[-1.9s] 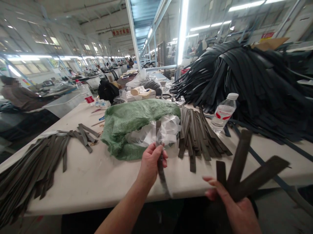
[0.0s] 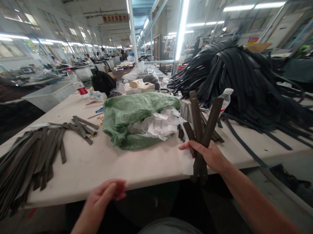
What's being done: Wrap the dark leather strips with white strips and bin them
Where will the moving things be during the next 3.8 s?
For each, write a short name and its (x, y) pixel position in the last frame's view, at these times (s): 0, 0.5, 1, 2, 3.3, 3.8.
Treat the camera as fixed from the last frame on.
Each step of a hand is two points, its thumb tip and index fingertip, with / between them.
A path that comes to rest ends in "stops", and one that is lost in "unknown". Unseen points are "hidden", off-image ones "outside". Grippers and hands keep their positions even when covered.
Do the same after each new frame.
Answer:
dark leather strip: (192, 140) (206, 148) (215, 174) (208, 175) (193, 169) (194, 169)
dark leather strip: (198, 130) (212, 132) (223, 163) (217, 171) (205, 166) (204, 164)
dark leather strip: (208, 133) (224, 142) (236, 171) (231, 179) (216, 174) (215, 172)
translucent white strip: (187, 155) (198, 164) (192, 143) (187, 144) (190, 161) (193, 164)
left hand: (131, 179)/(137, 180) (203, 170)/(201, 174) (199, 145)/(196, 149) (195, 150)/(193, 154) (186, 146)/(188, 148) (189, 149)/(189, 150)
right hand: (189, 140)/(182, 148) (204, 147)/(196, 150) (215, 175)/(212, 186) (212, 182)/(205, 187) (197, 178)/(191, 183) (196, 177)/(190, 183)

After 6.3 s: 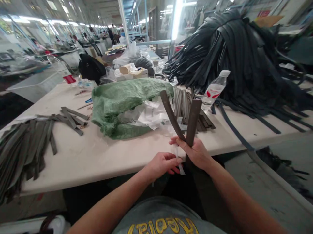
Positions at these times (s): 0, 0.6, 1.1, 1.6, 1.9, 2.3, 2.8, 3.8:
dark leather strip: (176, 125) (163, 130) (212, 140) (199, 170) (195, 169) (194, 168) (184, 158) (168, 149)
dark leather strip: (192, 129) (176, 135) (230, 149) (226, 185) (218, 187) (213, 183) (203, 163) (187, 152)
translucent white strip: (179, 159) (183, 168) (178, 141) (177, 128) (176, 129) (179, 133) (176, 134) (170, 152)
left hand: (182, 160)/(183, 162) (182, 165)/(182, 169) (182, 144)/(179, 149) (180, 132)/(179, 136) (178, 132)/(180, 134) (180, 132)/(180, 134) (177, 136)/(178, 137) (165, 139)/(167, 140)
right hand: (176, 139)/(171, 140) (174, 145)/(170, 147) (208, 156)/(198, 150) (205, 189)/(193, 186) (202, 191)/(192, 183) (200, 187)/(192, 182) (189, 170)/(182, 172) (172, 161)/(169, 167)

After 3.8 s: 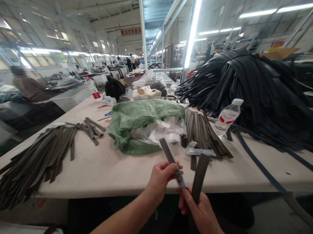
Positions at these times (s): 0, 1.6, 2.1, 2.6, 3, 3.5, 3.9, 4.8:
dark leather strip: (178, 174) outside hidden hidden hidden hidden hidden hidden
dark leather strip: (199, 181) hidden (222, 160) (200, 144) (199, 147) (190, 152) (185, 154) (185, 140)
translucent white strip: hidden hidden (192, 149) (192, 149) (191, 150) (183, 156) (185, 157) (180, 153)
left hand: (175, 162)/(177, 163) outside unknown

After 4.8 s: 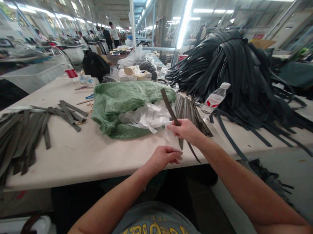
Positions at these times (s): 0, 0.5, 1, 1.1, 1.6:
dark leather strip: (177, 122) (198, 144) (179, 160) stops
translucent white strip: (171, 135) (164, 137) (160, 131) stops
left hand: (183, 153)/(182, 155) (167, 134)/(165, 139) (166, 132)/(168, 135) (167, 133)/(169, 136) (163, 134)/(168, 136)
right hand: (167, 127)/(170, 130) (194, 154)/(187, 156) (182, 171)/(179, 179) (182, 171)/(179, 179) (181, 173)/(177, 182)

